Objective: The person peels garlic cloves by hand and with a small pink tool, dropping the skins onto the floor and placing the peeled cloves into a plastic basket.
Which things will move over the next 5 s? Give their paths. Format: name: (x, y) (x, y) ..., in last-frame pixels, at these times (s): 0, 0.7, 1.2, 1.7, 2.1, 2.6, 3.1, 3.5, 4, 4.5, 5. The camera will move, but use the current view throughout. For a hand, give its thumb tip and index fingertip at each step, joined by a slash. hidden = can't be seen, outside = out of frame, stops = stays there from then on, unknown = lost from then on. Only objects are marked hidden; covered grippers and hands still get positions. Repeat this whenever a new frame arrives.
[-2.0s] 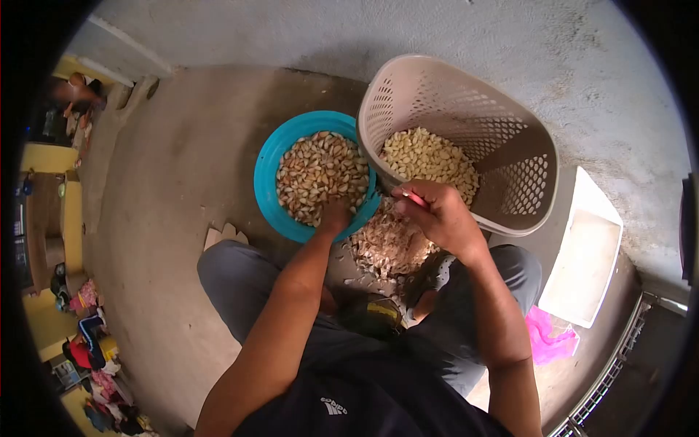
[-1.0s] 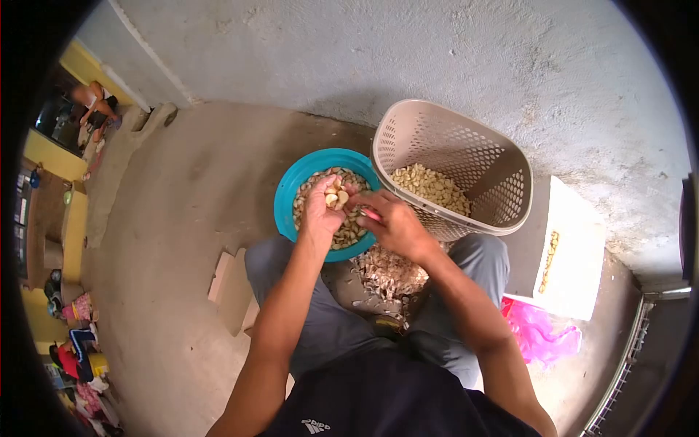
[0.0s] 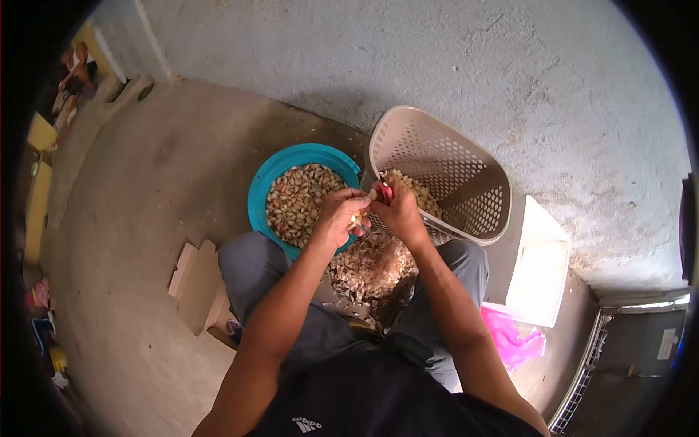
small pink-red cutter: (387, 197) (397, 204) (390, 210) (390, 207) (407, 202) (432, 214) (459, 192) (381, 218) (399, 202) (395, 204) (402, 201)
handful of unpeeled garlic cloves: (355, 220) (360, 218) (357, 216) (358, 216) (355, 212) (364, 219) (372, 226) (369, 223) (367, 219) (370, 225) (369, 226)
garlic clove: (371, 194) (376, 193) (369, 195) (368, 194) (388, 187) (412, 207) hidden hidden hidden hidden hidden
left hand: (368, 198)/(368, 199) (369, 194)/(370, 198) (362, 195)/(365, 196) (365, 195)/(366, 196) (365, 192)/(364, 194) (389, 234)/(384, 232) (388, 208)/(386, 212) (378, 198)/(381, 205) (375, 192)/(378, 202) (381, 204)/(385, 206) (379, 206)/(382, 210)
right hand: (370, 201)/(379, 191) (378, 192)/(385, 191) (375, 193)/(377, 193) (373, 193)/(371, 191) (394, 180)/(387, 188) (414, 205)/(413, 207) (449, 190)/(450, 179) (383, 226)/(381, 214) (389, 209)/(389, 202) (393, 208)/(397, 206) (390, 204)/(391, 202)

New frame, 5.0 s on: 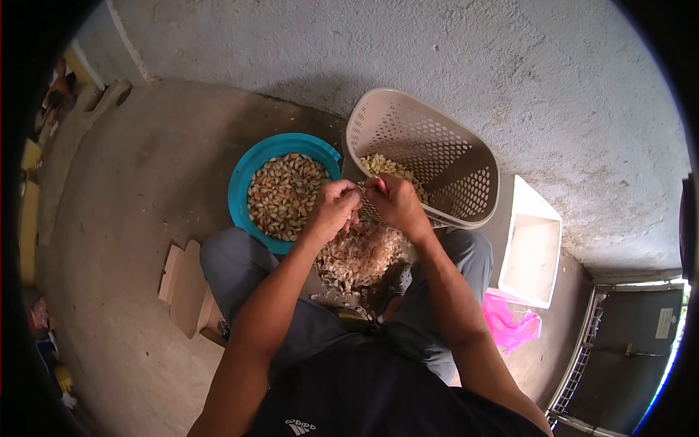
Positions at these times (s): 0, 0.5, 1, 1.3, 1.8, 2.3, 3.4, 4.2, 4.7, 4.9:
small pink-red cutter: (382, 187) (377, 211) (388, 202) (385, 204) (395, 202) (399, 206) (404, 211) (399, 217) (401, 222) (401, 224)
garlic clove: (362, 188) (359, 191) (359, 189) (361, 187) (375, 183) (378, 193) hidden hidden hidden hidden
left hand: (359, 193)/(362, 197) (354, 189)/(354, 194) (359, 191)/(359, 195) (360, 191)/(361, 196) (366, 209)/(360, 212) (379, 202)/(378, 203) (359, 186)/(365, 191) (368, 193)/(372, 194) (366, 194)/(366, 197) (365, 196)/(365, 197)
right hand: (370, 191)/(370, 188) (366, 190)/(362, 188) (365, 191)/(365, 191) (366, 186)/(364, 189) (377, 187)/(375, 187) (378, 196)/(377, 192) (386, 198)/(386, 192) (371, 204)/(389, 204) (369, 202)/(380, 205) (368, 203)/(381, 211)

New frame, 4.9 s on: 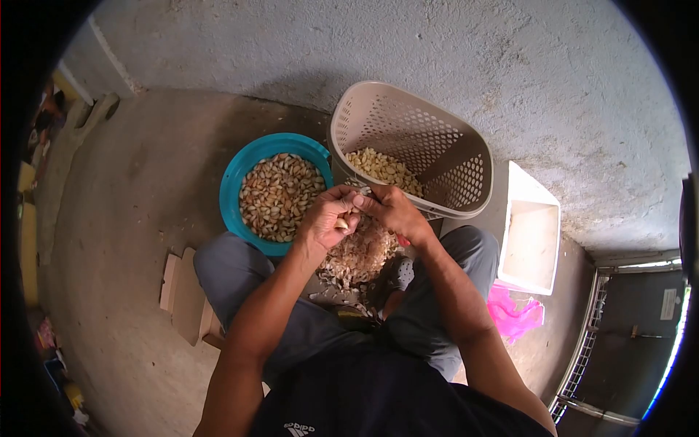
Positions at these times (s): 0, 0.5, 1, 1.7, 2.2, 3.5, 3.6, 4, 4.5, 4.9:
small pink-red cutter: (391, 220) hidden hidden (396, 206) (386, 219) (387, 214) (387, 214) (412, 200) (421, 190) (407, 197)
handful of unpeeled garlic cloves: (342, 223) (341, 225) (343, 222) (349, 224) (344, 223) (346, 224) (346, 224) (348, 235) (357, 228) (354, 223)
garlic clove: (357, 196) (357, 198) (359, 197) (369, 198) (362, 203) (366, 199) (366, 198) (394, 172) hidden hidden
left hand: (352, 193)/(353, 194) (350, 194)/(348, 196) (352, 190)/(356, 197) (362, 197)/(365, 200) (356, 199)/(356, 201) (357, 202)/(358, 202) (357, 202)/(358, 201) (374, 212)/(369, 217) (370, 198)/(376, 205) (344, 184)/(357, 194)
right hand: (355, 200)/(370, 207) (355, 203)/(369, 208) (366, 230)/(374, 219) (371, 194)/(378, 197) (368, 199)/(372, 205) (369, 193)/(365, 199) (370, 192)/(367, 197) (396, 173)/(392, 176) (402, 180)/(403, 167) (349, 232)/(358, 223)

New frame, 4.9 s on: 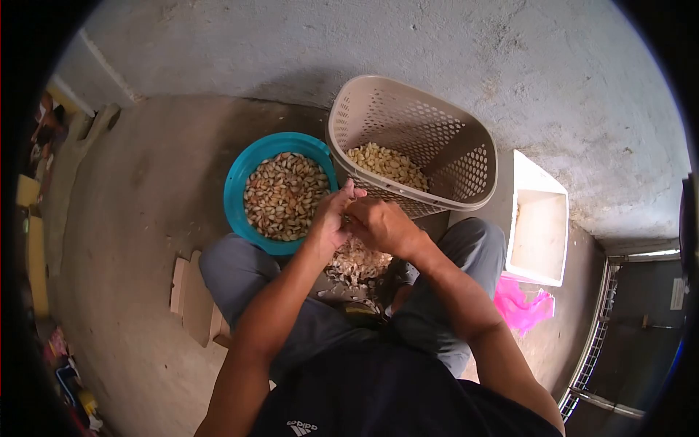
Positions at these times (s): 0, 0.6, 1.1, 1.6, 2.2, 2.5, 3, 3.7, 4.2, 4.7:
small pink-red cutter: (408, 190) (387, 201) (387, 208) (378, 193) (380, 205) (378, 196) (392, 198) (382, 210) (382, 209) (395, 206)
garlic clove: hidden (358, 182) (360, 185) (355, 185) (356, 187) (356, 185) (371, 180) (357, 191) (355, 186) (370, 190)
left hand: (344, 180)/(358, 190) (353, 183)/(358, 185) (357, 187)/(361, 191) (351, 189)/(353, 191) (352, 189)/(354, 192) (353, 192)/(355, 198) stops
right hand: (351, 228)/(359, 219) (364, 186)/(372, 193) (365, 186)/(365, 188) (360, 190)/(362, 186) (356, 190)/(357, 188) (359, 195)/(359, 187) (373, 180)/(377, 173) (363, 188)/(367, 186) (360, 185)/(359, 186) (377, 175)/(372, 180)

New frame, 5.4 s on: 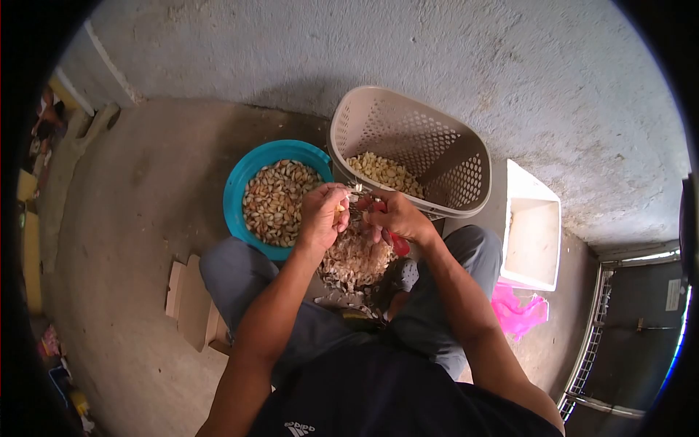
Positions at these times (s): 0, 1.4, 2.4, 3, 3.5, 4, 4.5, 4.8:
small pink-red cutter: (389, 227) hidden (392, 219) (391, 211) (372, 193) (379, 204) (386, 215) (390, 221)
handful of unpeeled garlic cloves: (339, 212) (352, 215) (344, 212) (342, 213) (342, 215) (344, 219) (344, 221) (347, 224)
left hand: (344, 190)/(346, 192) (352, 183)/(367, 197) (346, 187)/(350, 191) (345, 186)/(347, 189) (349, 190)/(353, 191) (346, 193)/(350, 195) (345, 193)/(347, 195) (356, 195)/(358, 198)
right hand: (367, 218)/(363, 215) (362, 200)/(360, 197) (373, 199)/(377, 191) (369, 189)/(375, 193) (360, 197)/(375, 197) (356, 202)/(369, 202) (353, 223)/(360, 209) (363, 199)/(369, 196)

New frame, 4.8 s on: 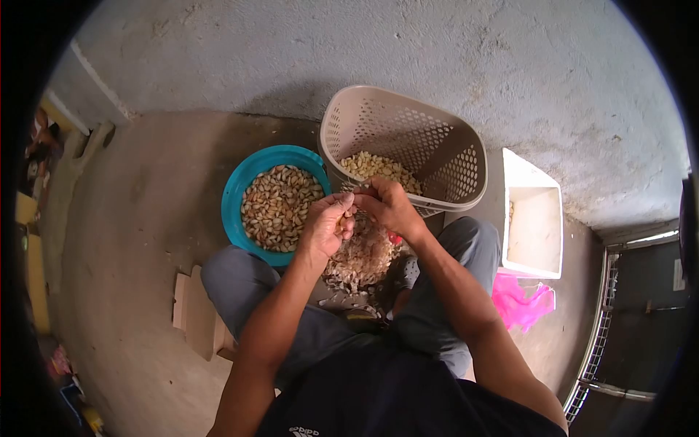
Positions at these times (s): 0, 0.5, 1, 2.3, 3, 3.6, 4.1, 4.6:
small pink-red cutter: (384, 220) (384, 222) (375, 238) (376, 204) (373, 198) (370, 194) (361, 198) hidden
right hand: (356, 199)/(362, 195) (358, 197)/(366, 199) (358, 198)/(360, 202) (367, 215)/(367, 204) (357, 203)/(359, 196) (362, 202)/(366, 198) (354, 206)/(367, 204) (354, 211)/(363, 210)

